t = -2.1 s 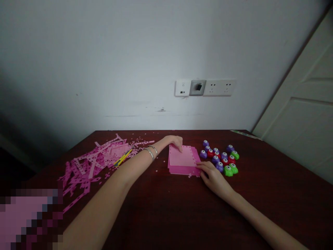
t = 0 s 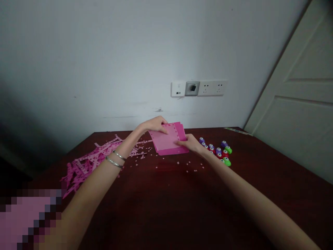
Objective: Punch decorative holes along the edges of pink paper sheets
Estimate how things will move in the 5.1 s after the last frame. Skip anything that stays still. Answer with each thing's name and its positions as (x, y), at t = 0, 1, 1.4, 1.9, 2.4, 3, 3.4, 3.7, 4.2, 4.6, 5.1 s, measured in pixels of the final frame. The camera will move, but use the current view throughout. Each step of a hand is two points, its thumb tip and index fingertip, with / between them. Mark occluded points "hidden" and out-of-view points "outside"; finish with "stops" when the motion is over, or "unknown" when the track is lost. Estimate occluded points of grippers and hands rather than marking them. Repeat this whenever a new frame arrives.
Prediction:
light pink punched sheet: (165, 138) (201, 123) (217, 129) (215, 131) (210, 137) (193, 157) (179, 171) stops
stack of dark pink paper: (171, 143) (205, 130) (220, 136) (218, 139) (214, 145) (199, 167) (185, 183) stops
red craft punch: (206, 149) (206, 149) (206, 149) (206, 149) (206, 149) (206, 149) (206, 149) (206, 149) (202, 142) (198, 136) (189, 139)
red craft punch: (212, 150) (212, 150) (212, 150) (212, 150) (212, 150) (212, 150) (212, 150) (212, 150) (213, 148) (209, 142) (207, 143)
left hand: (167, 133)/(164, 133) (210, 196)/(211, 177) (183, 161)/(184, 152) (190, 179)/(189, 162) (163, 152)/(157, 144) (157, 149)/(157, 143) (163, 138)/(166, 139) (194, 145)/(195, 143) (207, 153)/(205, 149) (199, 139)/(200, 138) (190, 142)/(191, 139)
right hand: (175, 143)/(176, 142) (207, 133)/(209, 129) (223, 141)/(225, 137) (222, 143)/(222, 140) (219, 147)/(219, 145) (204, 165)/(205, 166) (197, 166)/(196, 167) (224, 150)/(221, 151) (215, 150)/(211, 149) (210, 142)/(208, 142) (206, 142)/(204, 141)

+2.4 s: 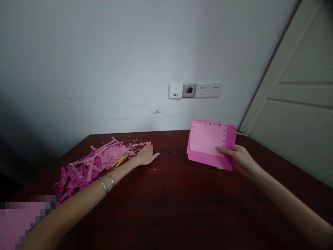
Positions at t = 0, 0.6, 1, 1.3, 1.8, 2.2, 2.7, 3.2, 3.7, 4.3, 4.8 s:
light pink punched sheet: (208, 138) (191, 159) (178, 173) stops
stack of dark pink paper: (211, 146) (197, 168) (183, 185) stops
red craft punch: (203, 150) (203, 150) (203, 150) (203, 150) (200, 144) (196, 138) (187, 140) (187, 143) stops
red craft punch: (209, 151) (209, 151) (209, 151) (209, 151) (210, 149) (206, 143) (204, 144) (203, 149) stops
red craft punch: (216, 156) (216, 156) (216, 156) (216, 156) (216, 156) (216, 156) (216, 156) (216, 156) (216, 155) (199, 135) (191, 142)
red craft punch: (222, 154) (222, 154) (222, 154) (222, 154) (222, 154) (222, 154) (222, 154) (222, 154) (223, 152) (226, 141) (214, 147)
left hand: (161, 154)/(155, 146) (155, 151)/(155, 145) (161, 140)/(164, 140) (192, 147)/(193, 145) (205, 154)/(203, 150) (197, 140)/(198, 139) (188, 144)/(189, 140) (191, 146)/(193, 140) (220, 160)/(213, 156) (194, 134)/(202, 138) (189, 143)/(190, 146)
right hand: (216, 148)/(216, 146) (202, 167)/(203, 167) (196, 167)/(195, 169) (221, 151)/(218, 152) (212, 151)/(209, 150) (207, 143)/(205, 143) (204, 144)/(202, 143) (209, 145)/(209, 145) (220, 157)/(221, 156) (229, 140)/(220, 141) (216, 146)/(214, 150)

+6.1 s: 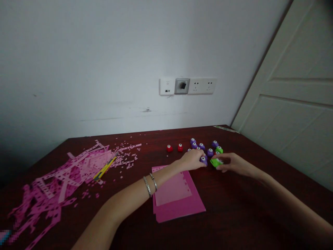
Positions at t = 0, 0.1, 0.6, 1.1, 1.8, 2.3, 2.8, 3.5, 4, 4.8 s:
purple craft punch: (203, 160) (204, 156) (190, 151) (191, 164) stops
purple craft punch: hidden hidden hidden hidden (192, 144) (188, 154) stops
purple craft punch: (202, 147) (202, 147) (202, 147) (202, 147) (202, 147) (202, 147) (202, 146) (204, 137) (207, 134) (201, 145)
pair of purple craft punches: (194, 144) (194, 144) (194, 144) (194, 144) (194, 144) (194, 144) (194, 143) (190, 139) (187, 128) (186, 137)
left hand: (208, 166)/(207, 160) (207, 161)/(204, 156) (190, 154)/(194, 150) (196, 162)/(193, 156) (188, 142)/(196, 146) (188, 155)/(188, 155) (195, 149)/(197, 147) (192, 142)/(192, 139) (182, 130)/(186, 129) (200, 143)/(200, 140)
right hand: (217, 168)/(210, 161) (220, 162)/(212, 156) (216, 161)/(208, 155) (217, 175)/(208, 164) (206, 152)/(202, 153) (202, 162)/(202, 160) (206, 148)/(200, 146) (206, 138)/(204, 136) (209, 133)/(205, 132) (212, 138)/(211, 136)

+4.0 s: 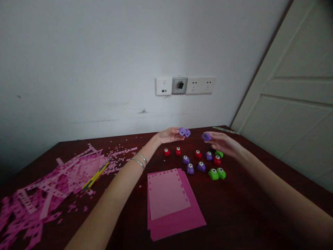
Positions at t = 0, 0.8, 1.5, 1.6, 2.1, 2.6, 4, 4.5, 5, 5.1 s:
purple craft punch: (207, 137) (200, 149) (200, 149) (200, 149) (200, 149) (200, 149) hidden hidden hidden hidden
purple craft punch: (209, 156) (209, 156) (206, 140) (204, 141) (194, 204) (195, 207) (183, 167) (181, 155) (177, 152) (177, 152)
purple craft punch: (214, 147) (214, 147) (220, 144) (219, 147) (208, 150) (209, 152) hidden hidden hidden hidden
pair of purple craft punches: (185, 132) (184, 141) (183, 148) (183, 148) (183, 148) (183, 148) hidden hidden hidden hidden
pair of green craft punches: (217, 174) (217, 174) (217, 174) (217, 174) (217, 174) (217, 174) (180, 149) (172, 141) (169, 140) (169, 140)
left hand: (180, 133)/(184, 132) (199, 146)/(199, 143) (203, 141)/(208, 138) (200, 143)/(204, 140) (199, 138)/(202, 137) (195, 223)/(196, 210) (175, 166)/(164, 139) (182, 159)/(169, 137) (169, 154)/(162, 140) (165, 155)/(160, 142)
right hand: (208, 136)/(204, 134) (211, 141)/(211, 138) (222, 142)/(212, 138) (221, 146)/(210, 141) (209, 148)/(205, 147) (207, 154)/(207, 150) (176, 156)/(183, 133) (168, 143)/(174, 129) (174, 141)/(179, 129) (178, 147)/(181, 134)

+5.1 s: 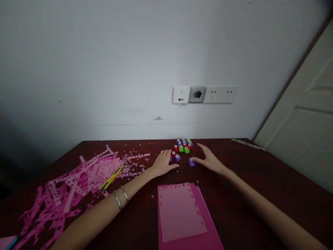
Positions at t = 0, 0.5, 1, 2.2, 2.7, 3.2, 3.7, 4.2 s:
light pink punched sheet: (180, 210) (180, 210) (180, 210) (180, 210) (181, 217) (180, 219) (183, 227) (177, 179)
stack of dark pink paper: (188, 233) (188, 233) (188, 233) (188, 233) (190, 230) (184, 234) (186, 239) (186, 171)
purple craft punch: (191, 162) (189, 156) hidden hidden hidden hidden hidden hidden
left hand: (179, 165)/(173, 150) (176, 157)/(171, 150) (164, 154)/(165, 151) (174, 158)/(173, 153) (173, 204)/(170, 182) (176, 204)/(170, 191) (180, 199)/(173, 194) (170, 169)/(170, 165)
right hand: (193, 158)/(196, 143) (181, 158)/(196, 145) (174, 150)/(188, 139) (194, 141)/(196, 137) (192, 197)/(189, 180) outside/(190, 246) outside (208, 191)/(207, 170)

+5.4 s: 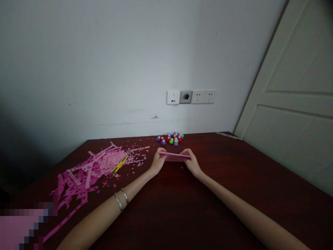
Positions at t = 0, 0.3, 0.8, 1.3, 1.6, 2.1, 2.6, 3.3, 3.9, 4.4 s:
stack of dark pink paper: (175, 156) (173, 149) (174, 148) (175, 156) stops
yellow utility knife: (120, 165) (120, 165) (120, 165) (120, 165) (120, 165) (120, 165) (122, 160) (125, 152) (189, 164) (192, 151)
left hand: (165, 155)/(166, 152) (165, 154)/(165, 148) (164, 154)/(165, 150) (166, 161)/(167, 158) (166, 161)/(164, 155) (166, 164)/(166, 158) (134, 157)/(133, 156) (126, 152)/(123, 155) (191, 166)/(188, 170) (178, 173)/(178, 171)
right hand: (184, 158)/(183, 155) (183, 154)/(183, 151) (182, 156)/(181, 152) (184, 159)/(182, 153) (185, 161)/(183, 156) (185, 163)/(185, 161) (184, 158)/(183, 152) (200, 172)/(197, 165) (186, 170)/(186, 171) (190, 152)/(189, 149)

